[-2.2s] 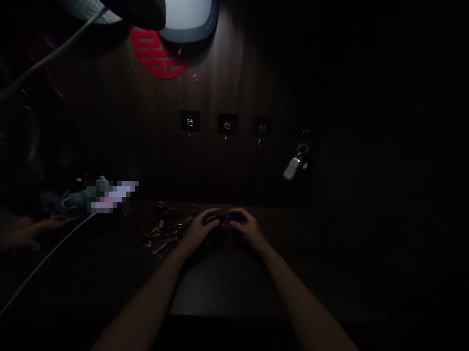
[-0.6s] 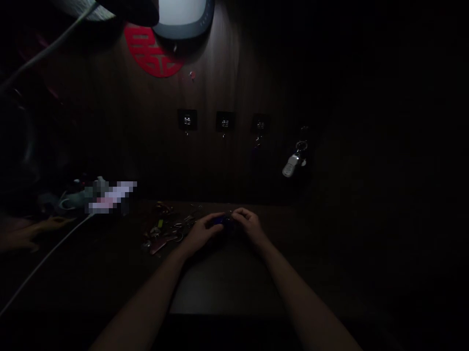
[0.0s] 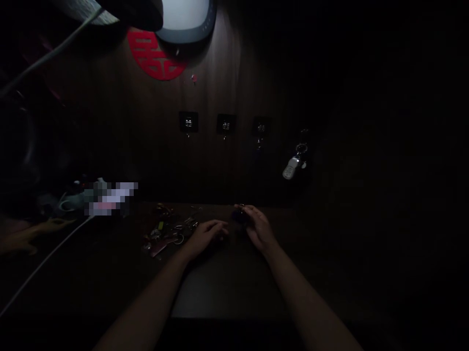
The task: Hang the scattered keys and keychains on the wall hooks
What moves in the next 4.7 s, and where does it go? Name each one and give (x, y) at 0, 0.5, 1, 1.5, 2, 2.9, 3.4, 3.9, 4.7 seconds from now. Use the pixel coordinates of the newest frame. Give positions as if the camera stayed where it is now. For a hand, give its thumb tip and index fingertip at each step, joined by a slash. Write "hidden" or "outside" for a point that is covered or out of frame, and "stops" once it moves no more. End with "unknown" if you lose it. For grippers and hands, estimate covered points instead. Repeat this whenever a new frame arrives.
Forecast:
blue fob keychain: (240, 215) (253, 209) (260, 190) (265, 153) (257, 151) stops
left hand: (224, 224)/(229, 225) (224, 226)/(228, 226) (226, 227)/(229, 227) (226, 228)/(228, 227) (225, 228)/(228, 227) (225, 228)/(229, 228) (226, 235)/(232, 234) (205, 216)/(210, 215) (188, 223)/(191, 217)
right hand: (245, 209)/(244, 209) (259, 199)/(259, 200) (261, 182)/(263, 179) (264, 142)/(269, 141) (256, 147)/(262, 142) (244, 204)/(247, 198) (237, 220)/(233, 217) (235, 222)/(229, 221) (234, 223)/(228, 223)

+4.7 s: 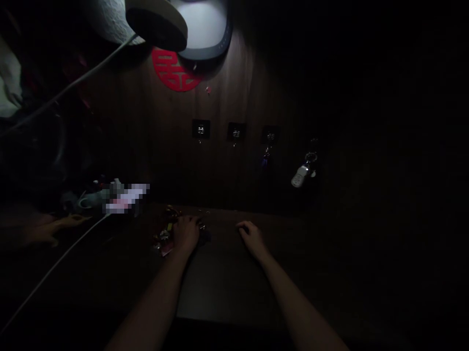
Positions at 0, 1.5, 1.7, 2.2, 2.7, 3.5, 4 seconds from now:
blue fob with dark key: hidden hidden hidden hidden (236, 228) (229, 231) (227, 230)
pink strap keychain with ring: (169, 248) (180, 243) stops
left hand: (196, 226)/(199, 220) (209, 232)/(217, 214) (212, 236)/(222, 214) (213, 235)/(225, 218) (226, 233)/(229, 223) (222, 223)/(227, 224) (224, 225)/(227, 227)
right hand: (241, 229)/(235, 228) (235, 230)/(227, 222) (230, 234)/(225, 226) (237, 229)/(234, 228) (240, 219)/(240, 219) (233, 222)/(231, 219) (230, 228)/(230, 226)

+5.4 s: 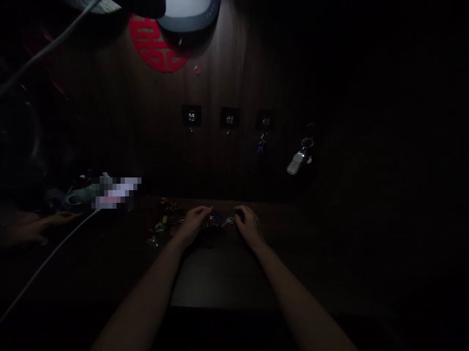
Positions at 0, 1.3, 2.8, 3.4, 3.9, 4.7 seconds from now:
blue fob with dark key: (238, 216) (247, 205) (268, 150) (262, 155) (261, 149) (261, 149)
left hand: (214, 208)/(212, 212) (206, 208)/(208, 204) (209, 214)/(213, 213) (210, 214)/(213, 213) (209, 214)/(213, 213) (201, 205)/(202, 202)
right hand: (237, 215)/(233, 211) (250, 198)/(249, 198) (268, 133)/(270, 134) (264, 153)/(268, 151) (259, 171)/(263, 166) (245, 211)/(244, 209)

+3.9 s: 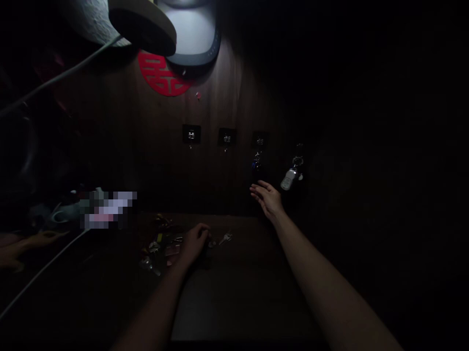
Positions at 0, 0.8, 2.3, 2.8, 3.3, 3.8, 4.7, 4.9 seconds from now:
key with yellow tag: (159, 238) (159, 238) (159, 238) hidden hidden hidden (200, 238) hidden
red and orange cord keychain: (163, 221) (163, 221) (163, 221) (163, 222) (192, 230) stops
left hand: (207, 231)/(210, 230) (199, 221)/(200, 219) (207, 237)/(208, 226) (187, 230)/(184, 221) (208, 239)/(215, 236) (199, 232)/(206, 227) (198, 234)/(203, 224) (188, 233)/(195, 224)
right hand: (256, 187)/(259, 182) (243, 227)/(242, 225) (222, 247)/(213, 241) (222, 245)/(215, 240) (223, 245)/(215, 240) (227, 242)/(221, 240) (229, 240)/(224, 239) (230, 237)/(226, 237)

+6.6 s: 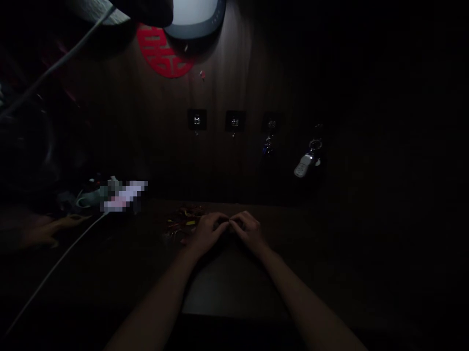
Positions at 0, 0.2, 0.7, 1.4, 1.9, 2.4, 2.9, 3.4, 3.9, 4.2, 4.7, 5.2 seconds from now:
small dark red key: (226, 226) (226, 225) (210, 211) (216, 178) (233, 138) (231, 145) stops
key with yellow tag: (191, 223) (191, 223) (191, 223) (191, 223) (191, 223) (191, 223) (191, 223) (191, 223) hidden hidden hidden (211, 221)
left hand: (228, 224)/(230, 220) (227, 223)/(229, 224) (217, 207)/(219, 210) (222, 178)/(217, 169) (236, 137)/(234, 129) (236, 147)/(229, 141) (225, 173)/(221, 168) (191, 199)/(189, 195) (194, 219)/(195, 220) (197, 222)/(196, 220) (200, 219)/(203, 221) (212, 218)/(213, 223)
right hand: (231, 221)/(229, 224) (231, 220)/(229, 224) (245, 212)/(241, 214) (259, 214)/(253, 215) (259, 215)/(254, 216) (258, 215)/(254, 217) (259, 215)/(254, 217) (257, 215)/(253, 217) (256, 216)/(252, 217) (255, 216)/(251, 217) (245, 214)/(241, 215) (224, 222)/(218, 220)

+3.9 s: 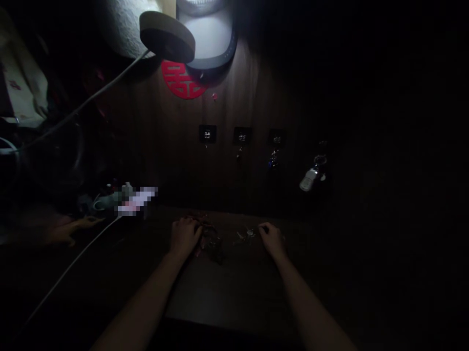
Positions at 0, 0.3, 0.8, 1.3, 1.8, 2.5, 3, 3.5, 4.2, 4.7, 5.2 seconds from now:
key with yellow tag: hidden hidden hidden (217, 229) (222, 231) (226, 234) (225, 230) (239, 220) (241, 153) (240, 157) (236, 159)
left hand: (201, 227)/(201, 228) (203, 230)/(202, 228) (206, 227)/(209, 229) (218, 227)/(219, 232) (221, 229)/(221, 229) (227, 232)/(229, 230) (226, 233)/(226, 229) (214, 226)/(216, 223) (212, 228)/(215, 228) stops
right hand: (261, 228)/(257, 228) (260, 227)/(256, 228) (250, 225)/(246, 226) (230, 232)/(224, 229) (225, 232)/(223, 232) (230, 226)/(229, 226) (227, 228)/(227, 226) (240, 217)/(240, 213) (242, 149)/(243, 148) (239, 157)/(241, 153) (241, 194)/(239, 191)

